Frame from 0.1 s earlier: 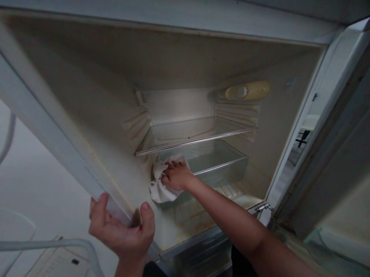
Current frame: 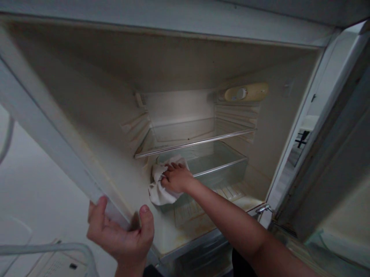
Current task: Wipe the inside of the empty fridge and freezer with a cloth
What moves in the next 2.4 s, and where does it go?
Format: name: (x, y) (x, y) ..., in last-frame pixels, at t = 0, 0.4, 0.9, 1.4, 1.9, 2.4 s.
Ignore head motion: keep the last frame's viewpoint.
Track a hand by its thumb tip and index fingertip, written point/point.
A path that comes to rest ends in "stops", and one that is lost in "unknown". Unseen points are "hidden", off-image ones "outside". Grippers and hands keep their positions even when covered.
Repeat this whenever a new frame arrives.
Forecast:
white cleaning cloth: (165, 183) (165, 184) (204, 158) (170, 168) (188, 155) (209, 152)
right hand: (161, 179)/(162, 174) (165, 177)/(166, 172) (207, 156)/(205, 154) (166, 163)/(165, 159) (187, 151)/(187, 147) (207, 149)/(207, 144)

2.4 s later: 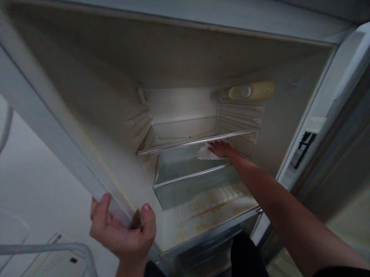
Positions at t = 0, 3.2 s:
white cleaning cloth: (210, 151) (168, 189)
left hand: (152, 205)/(102, 197) (153, 207)/(91, 201)
right hand: (208, 148)/(209, 143) (167, 210)/(160, 198)

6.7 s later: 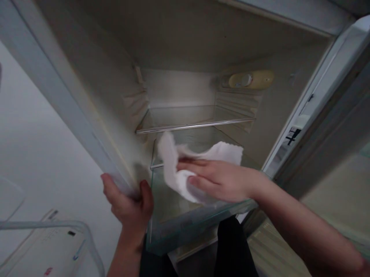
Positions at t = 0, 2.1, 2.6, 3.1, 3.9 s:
white cleaning cloth: (194, 169) hidden (229, 170) (200, 172) hidden
right hand: (237, 152)/(226, 154) (240, 202)/(243, 201) (231, 173)/(229, 173) (203, 186)/(200, 180) unknown

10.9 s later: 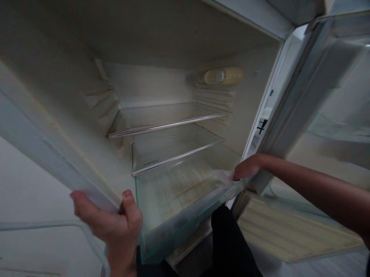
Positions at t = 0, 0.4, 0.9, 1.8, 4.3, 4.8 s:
white cleaning cloth: (166, 222) (162, 227) (156, 235) (196, 174) hidden (170, 204)
clear green crisper drawer: (185, 200) (185, 200) (185, 200) (186, 165) (191, 160) (191, 160)

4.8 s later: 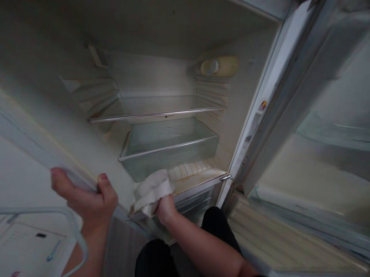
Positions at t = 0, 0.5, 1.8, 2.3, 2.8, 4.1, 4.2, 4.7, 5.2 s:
white cleaning cloth: (153, 192) (215, 241) hidden hidden hidden (323, 132) (326, 130) (331, 124) (354, 138)
left hand: (115, 181)/(56, 172) (179, 198)/(160, 180) (266, 207)/(262, 207) (264, 208)/(260, 207) stops
right hand: (151, 183)/(138, 186) (234, 227)/(210, 223) unknown

